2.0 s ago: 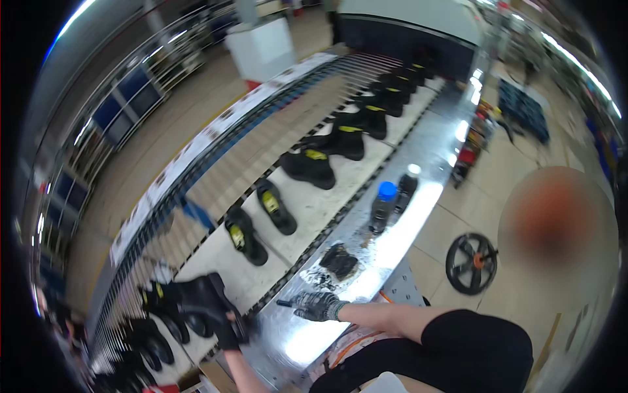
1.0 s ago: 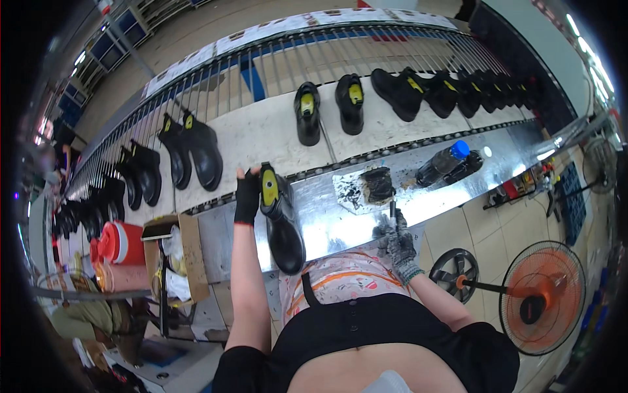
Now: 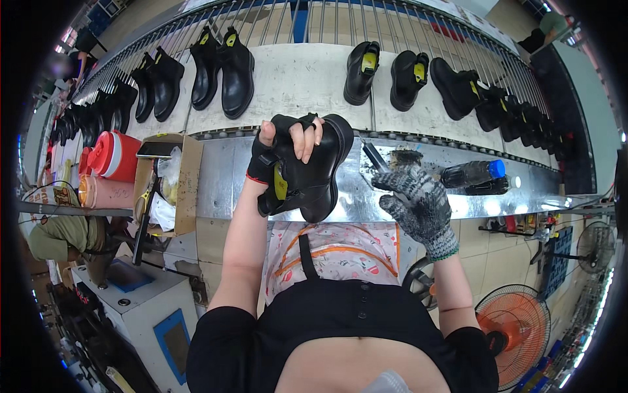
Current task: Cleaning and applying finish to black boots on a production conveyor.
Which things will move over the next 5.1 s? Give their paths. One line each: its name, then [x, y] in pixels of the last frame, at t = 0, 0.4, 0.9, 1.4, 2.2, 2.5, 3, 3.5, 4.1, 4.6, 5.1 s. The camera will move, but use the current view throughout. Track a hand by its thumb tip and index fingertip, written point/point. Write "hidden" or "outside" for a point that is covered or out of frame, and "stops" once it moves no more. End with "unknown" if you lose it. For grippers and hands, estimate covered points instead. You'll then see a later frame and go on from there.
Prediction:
black ankle boot: [310, 169] [311, 168] [312, 165] [309, 164] [280, 155] [277, 153] [275, 154] [274, 151] [291, 148] [295, 158] [303, 176]
small black-tipped brush: [376, 159] [360, 154] [359, 150] [356, 150] [324, 157] [316, 164] [321, 176] [337, 189] [359, 187] [371, 182] [371, 180]
left hand: [257, 120]/[292, 156] [260, 120]/[296, 155] [262, 120]/[298, 156] [262, 122]/[299, 157] [217, 111]/[257, 135] [211, 112]/[246, 132] [207, 112]/[242, 128] [208, 106]/[243, 117] [252, 97]/[252, 99] [257, 127]/[231, 119] [284, 178]/[246, 171]
right hand: [383, 201]/[381, 177] [367, 213]/[364, 176] [366, 205]/[363, 173] [362, 201]/[360, 172] [334, 190]/[324, 176] [327, 191]/[316, 182] [339, 193]/[329, 189] [354, 197]/[344, 202] [397, 175]/[365, 185] [385, 176]/[376, 181] [374, 185]/[377, 179]

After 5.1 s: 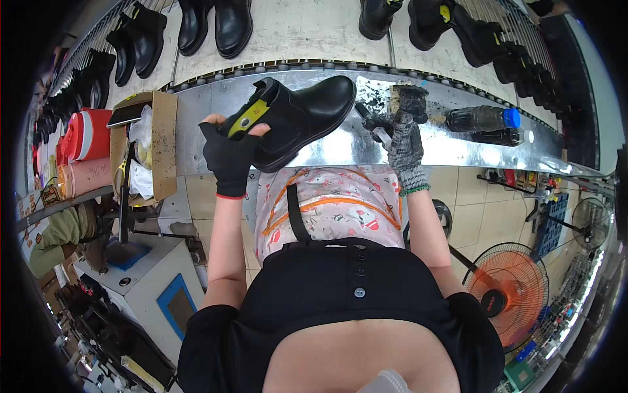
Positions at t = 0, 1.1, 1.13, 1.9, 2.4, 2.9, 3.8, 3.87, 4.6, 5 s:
black ankle boot: [290, 119] [321, 130] [321, 130] [324, 109] [319, 18] outside [326, 3] stops
black ankle boot: [233, 26] [233, 26] [233, 26] [233, 26] [233, 26] [233, 26] [253, 43] [252, 56] [278, 108] [279, 107]
small black-tipped brush: [372, 122] [367, 157] [369, 160] [378, 174] [401, 133] [396, 144] [392, 140] [392, 138] [406, 139] [397, 144]
left hand: [267, 124]/[223, 120] [312, 169]/[307, 148] [313, 168]/[307, 148] [295, 131]/[316, 132] [304, 28]/[307, 26] [324, 3]/outside [256, 37]/[243, 37] [258, 51]/[245, 48] [247, 40]/[280, 44] [240, 33]/[274, 66]
right hand: [376, 128]/[379, 121] [386, 177]/[377, 174] [387, 181]/[378, 178] [396, 205]/[387, 199] [402, 144]/[394, 136] [385, 150]/[381, 147] [380, 149]/[378, 145] [382, 146]/[378, 144] [395, 144]/[401, 135] [395, 154]/[399, 142]

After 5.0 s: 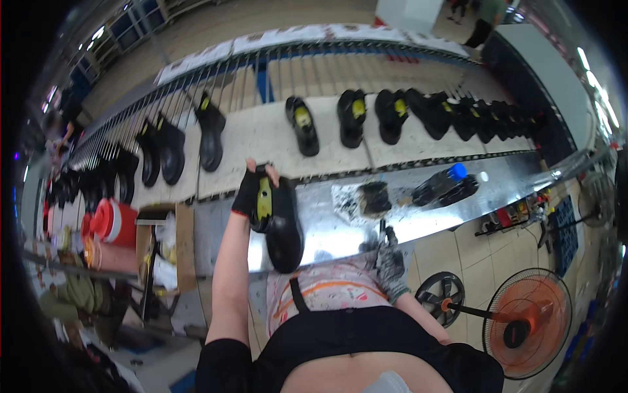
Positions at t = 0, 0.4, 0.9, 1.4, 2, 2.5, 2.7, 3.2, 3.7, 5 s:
black ankle boot: [280, 219] [280, 225] [284, 228] [284, 226] [262, 213] [254, 210] [255, 210] [259, 210] [265, 209] [297, 231]
small black-tipped brush: [382, 233] [365, 227] [335, 211] [331, 211] [302, 215] [302, 227] [307, 231] [321, 237] [336, 225] [331, 229]
left hand: [243, 160]/[272, 186] [210, 224]/[266, 226] [218, 229]/[275, 232] [217, 233]/[278, 235] [188, 194]/[237, 202] [184, 178]/[220, 184] [184, 175]/[218, 179] [192, 174]/[219, 176] [228, 187]/[211, 179] [290, 265]/[265, 256]
right hand: [381, 241]/[385, 231] [375, 244]/[372, 238] [351, 253]/[341, 230] [351, 247]/[341, 225] [324, 236]/[308, 233] [318, 232]/[313, 243] [322, 232]/[316, 244] [338, 227]/[324, 241] [358, 211]/[339, 226] [345, 230]/[333, 237]

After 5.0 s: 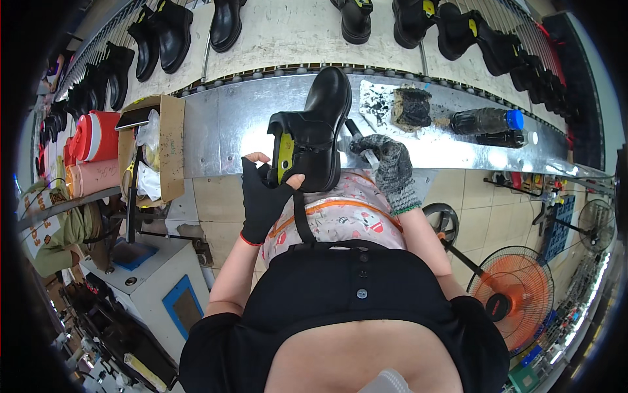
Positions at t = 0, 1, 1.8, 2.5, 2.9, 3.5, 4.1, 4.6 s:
black ankle boot: [316, 133] [317, 136] [309, 128] [301, 33] outside outside outside outside
small black-tipped brush: [358, 137] [364, 177] [373, 176] [411, 142] [407, 148] [408, 153] [417, 150] [417, 141]
left hand: [299, 176]/[269, 161] [304, 191]/[297, 167] [294, 166]/[307, 150] [277, 51]/[283, 49] [308, 7]/[291, 2] [325, 58]/[323, 50] [359, 82]/[364, 67] [349, 132]/[356, 110]
right hand: [376, 142]/[357, 146] [381, 188]/[370, 192] [392, 218]/[378, 204] [397, 152]/[404, 139] [395, 152]/[400, 146] [395, 158]/[400, 149] [401, 152]/[409, 146] [401, 145]/[406, 142]

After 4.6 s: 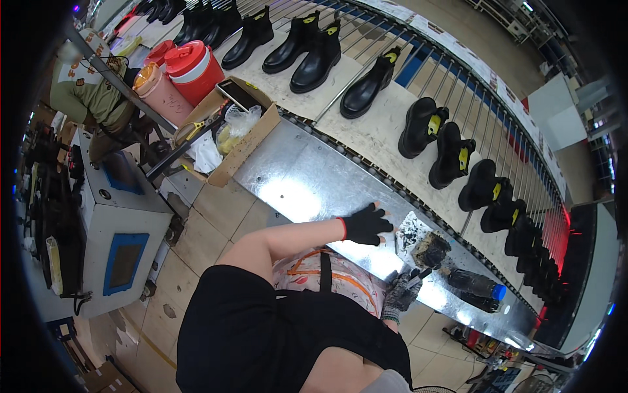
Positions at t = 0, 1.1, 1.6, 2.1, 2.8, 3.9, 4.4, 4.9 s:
black smartphone: [240, 96] [239, 95] [240, 87] [241, 84] [258, 86] [249, 84] [245, 86] hidden
left hand: [380, 242]/[395, 229] [214, 85]/[218, 91] [210, 83]/[215, 83] [213, 77]/[220, 82] [236, 77]/[236, 76] [239, 99]/[233, 96] [238, 83]/[234, 65] [294, 89]/[290, 70]

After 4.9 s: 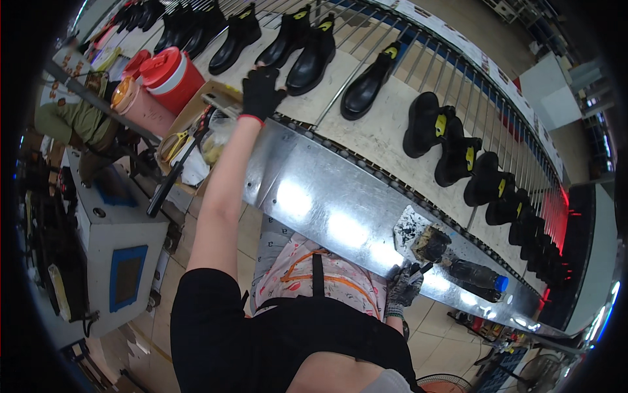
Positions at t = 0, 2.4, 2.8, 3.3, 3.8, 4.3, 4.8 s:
black ankle boot: [369, 84] [341, 202] [372, 222] [379, 229] [379, 229] [353, 202] [340, 188]
small black-tipped brush: [422, 270] [410, 271] [417, 251] [411, 231] [409, 229] [383, 212] [361, 214]
left hand: [282, 91]/[275, 71] [357, 128]/[353, 162] [355, 152]/[352, 198] [366, 165]/[358, 210] [365, 164]/[359, 209] [332, 121]/[339, 170] [311, 110]/[321, 150]
right hand: [407, 267]/[411, 266] [402, 280]/[412, 270] [415, 280]/[413, 268] [394, 272]/[405, 251] [392, 272]/[403, 248] [372, 243]/[373, 228] [356, 243]/[353, 229]

